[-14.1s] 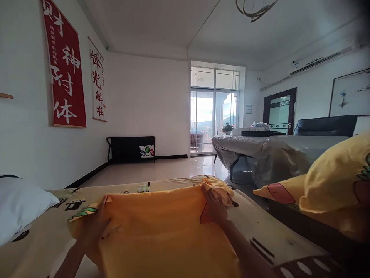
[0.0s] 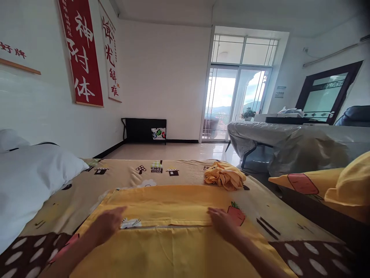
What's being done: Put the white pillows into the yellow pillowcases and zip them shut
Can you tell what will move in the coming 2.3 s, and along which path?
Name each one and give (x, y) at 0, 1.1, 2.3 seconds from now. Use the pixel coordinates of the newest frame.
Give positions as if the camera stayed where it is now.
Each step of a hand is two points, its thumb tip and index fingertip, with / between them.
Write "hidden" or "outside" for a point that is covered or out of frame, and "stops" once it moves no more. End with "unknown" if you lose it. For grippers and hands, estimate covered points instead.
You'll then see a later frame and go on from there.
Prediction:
yellow pillowcase with carrot print: (171, 233) (161, 244) (157, 238)
left hand: (117, 218)/(122, 214) (148, 236)/(152, 234) (155, 229)/(157, 228)

